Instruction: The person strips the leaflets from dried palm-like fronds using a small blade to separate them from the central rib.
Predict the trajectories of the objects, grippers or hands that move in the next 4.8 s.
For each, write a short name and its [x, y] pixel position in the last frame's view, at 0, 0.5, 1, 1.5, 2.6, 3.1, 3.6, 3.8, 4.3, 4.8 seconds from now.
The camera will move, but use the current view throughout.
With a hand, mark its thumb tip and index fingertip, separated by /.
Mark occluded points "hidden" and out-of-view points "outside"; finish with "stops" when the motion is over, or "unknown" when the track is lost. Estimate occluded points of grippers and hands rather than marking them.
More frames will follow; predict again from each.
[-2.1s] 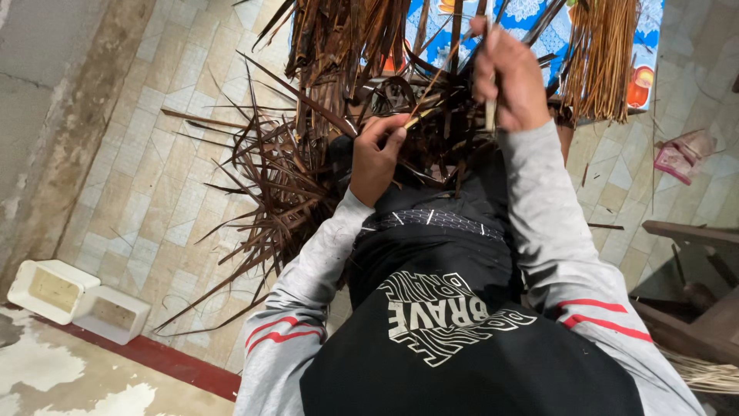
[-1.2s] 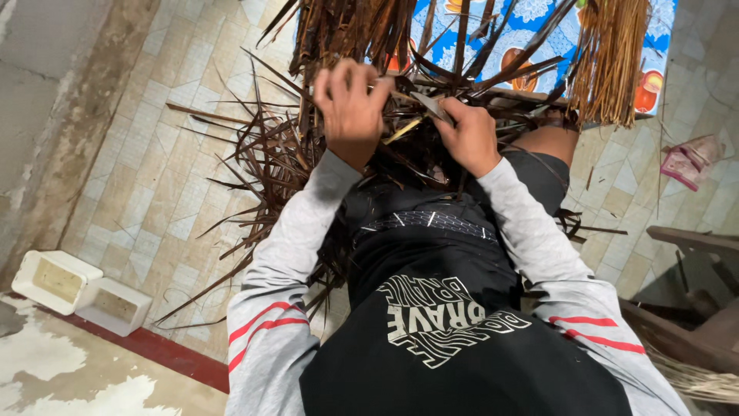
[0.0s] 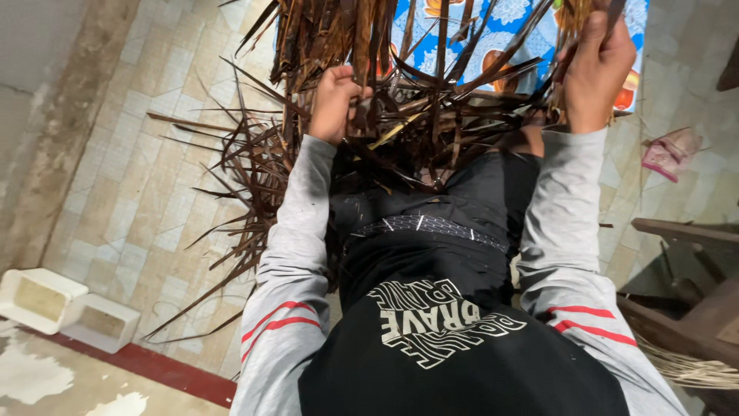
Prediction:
small knife with pale handle: [605, 35] [481, 125] [431, 146] [432, 147] [414, 147] [415, 153] [416, 159] [450, 129] [437, 153] [430, 160]
long brown palm leaflet with central rib: [363, 40] [370, 48] [392, 53] [419, 61] [452, 67] [466, 72] [509, 80] [505, 76] [501, 79] [456, 64]
left hand: [359, 88]/[352, 71] [375, 85]/[371, 78] [406, 101]/[390, 74] [415, 112]/[417, 96] [406, 135]/[410, 149] [406, 152]/[407, 167] [407, 149]/[408, 162] [403, 158]/[404, 162] [406, 150]/[405, 174] [406, 150]/[394, 172]
right hand: [601, 13]/[580, 9] [475, 112]/[466, 79] [403, 151]/[415, 130] [417, 150]/[418, 157] [416, 147]/[407, 159] [417, 160]/[425, 163] [418, 172]/[404, 144] [447, 132]/[446, 138] [436, 155]/[424, 138] [433, 162]/[416, 138]

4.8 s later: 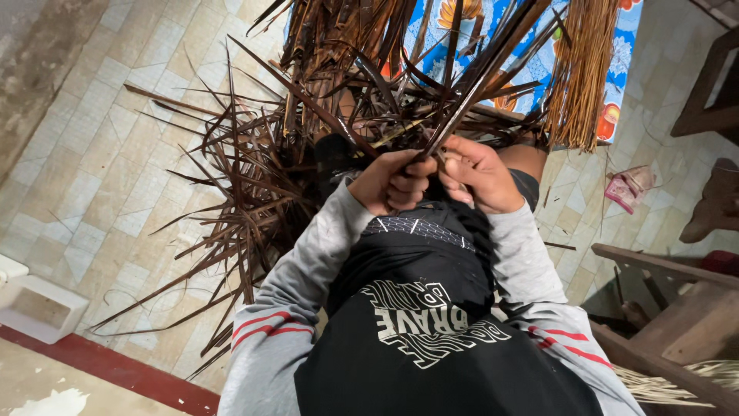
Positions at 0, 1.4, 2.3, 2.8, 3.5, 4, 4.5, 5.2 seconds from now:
small knife with pale handle: [446, 163] [411, 168] [433, 152] [429, 150] [428, 158] [462, 133] [474, 126] [483, 123]
long brown palm leaflet with central rib: [485, 72] [428, 73] [503, 86] [477, 77] [458, 73] [452, 96] [461, 96] [460, 93]
left hand: [423, 150]/[408, 170] [395, 153]/[406, 143] [411, 150]/[413, 141] [412, 148]/[412, 137] [405, 152]/[405, 151] [405, 162]/[404, 161] [389, 158]/[380, 131] [369, 146]/[373, 131]
right hand: [448, 165]/[434, 139] [421, 169]/[411, 140] [427, 143]/[419, 139] [440, 144]/[417, 124] [432, 156]/[420, 138] [460, 115]/[450, 98] [477, 112]/[473, 85] [484, 110]/[489, 81]

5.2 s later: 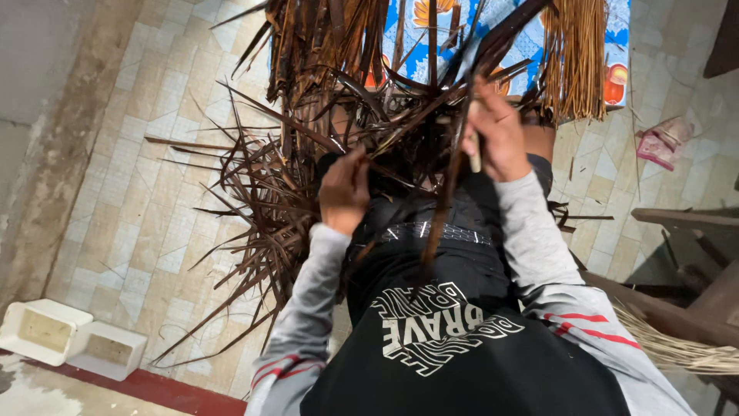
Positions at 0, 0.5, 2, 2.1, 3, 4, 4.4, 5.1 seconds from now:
small knife with pale handle: [473, 121] [473, 123] [482, 114] [467, 126] [436, 67] [475, 94] [443, 114] [452, 108]
long brown palm leaflet with central rib: [445, 97] [455, 90] [479, 94] [466, 91] [415, 80] [446, 66] [426, 75] [430, 77]
left hand: [365, 164]/[365, 149] [386, 165]/[392, 154] [411, 171]/[411, 165] [399, 171]/[398, 164] [361, 162]/[360, 167] [380, 138]/[378, 139] [389, 139]/[388, 144] [406, 153]/[400, 152]
right hand: [472, 108]/[473, 79] [471, 105]/[467, 76] [481, 108]/[477, 94] [465, 117]/[457, 95] [434, 73]/[427, 46] [470, 67]/[485, 69] [433, 89]/[421, 80] [448, 87]/[433, 60]

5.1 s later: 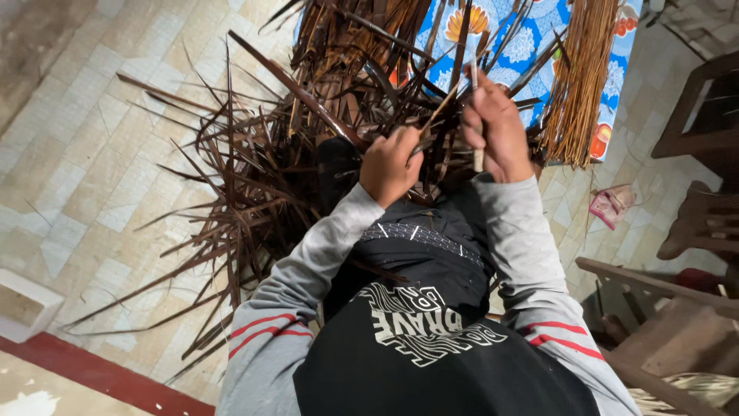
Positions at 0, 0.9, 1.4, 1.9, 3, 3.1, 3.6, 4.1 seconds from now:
small knife with pale handle: [477, 116] [504, 97] [485, 125] [511, 115] [457, 171] [472, 163] [480, 155] [482, 148]
long brown palm leaflet with central rib: [462, 81] [487, 94] [475, 96] [489, 105] [478, 120] [476, 121] [474, 120] [469, 122]
left hand: [419, 149]/[414, 147] [432, 161]/[418, 163] [429, 152]/[431, 150] [426, 171]/[423, 168] [435, 164]/[435, 172] [437, 167]/[437, 175] [438, 161]/[442, 171] [431, 168]/[429, 173]
right hand: [480, 94]/[469, 65] [511, 77]/[486, 68] [486, 101]/[470, 108] [512, 95]/[491, 89] [453, 168]/[445, 132] [472, 142]/[452, 121] [479, 140]/[462, 116] [480, 139]/[466, 114]

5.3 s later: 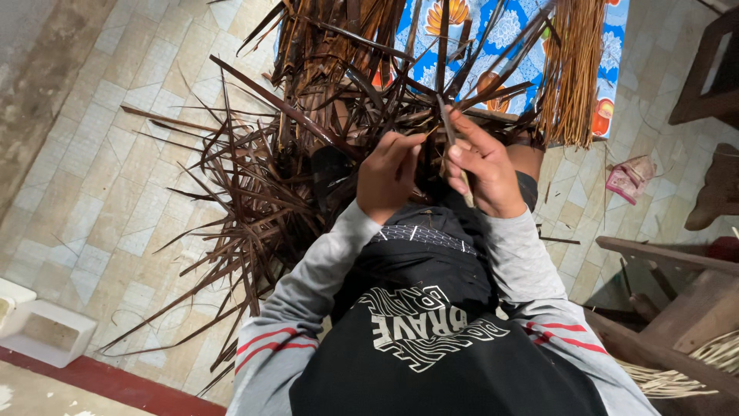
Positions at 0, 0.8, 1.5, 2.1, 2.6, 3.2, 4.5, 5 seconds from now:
small knife with pale handle: [455, 150] [433, 167] [474, 146] [488, 132] [452, 156] [450, 157] [462, 162] [481, 148]
long brown palm leaflet with central rib: [462, 112] [445, 121] [462, 107] [461, 116] [469, 105] [457, 120] [471, 126] [469, 133]
left hand: [415, 146]/[426, 137] [408, 152]/[414, 141] [394, 164]/[399, 149] [389, 175]/[400, 162] [443, 132]/[443, 112] [430, 149]/[429, 145] [441, 154]/[441, 138] [425, 182]/[427, 178]
right hand: [452, 151]/[449, 108] [426, 168]/[431, 130] [469, 135]/[481, 82] [491, 126]/[495, 86] [451, 154]/[455, 115] [450, 151]/[449, 117] [467, 152]/[466, 123] [487, 130]/[484, 98]

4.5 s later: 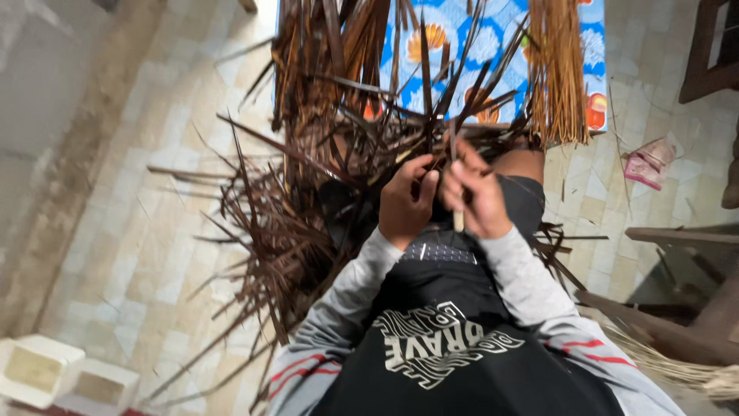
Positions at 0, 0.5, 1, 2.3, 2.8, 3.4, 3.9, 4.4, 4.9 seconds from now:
small knife with pale handle: [455, 176] [473, 160] [421, 197] [437, 170] [421, 182] [419, 186] [454, 149] [439, 156] [439, 164]
long brown palm leaflet with central rib: [457, 141] [458, 148] [414, 160] [414, 159] [407, 153] [413, 157] [425, 136] [424, 142] [427, 147]
left hand: [432, 172]/[431, 157] [424, 200]/[425, 195] [404, 180]/[406, 178] [392, 190]/[399, 189] [393, 178]/[397, 174] [389, 182]/[395, 176] [390, 187]/[397, 179] [395, 185]/[401, 177] [395, 187]/[404, 181]
right hand: [458, 166]/[452, 139] [474, 142]/[467, 113] [414, 194]/[409, 163] [429, 160]/[426, 140] [417, 178]/[408, 155] [412, 184]/[400, 163] [445, 133]/[435, 114] [435, 151]/[428, 128] [435, 161]/[425, 135]

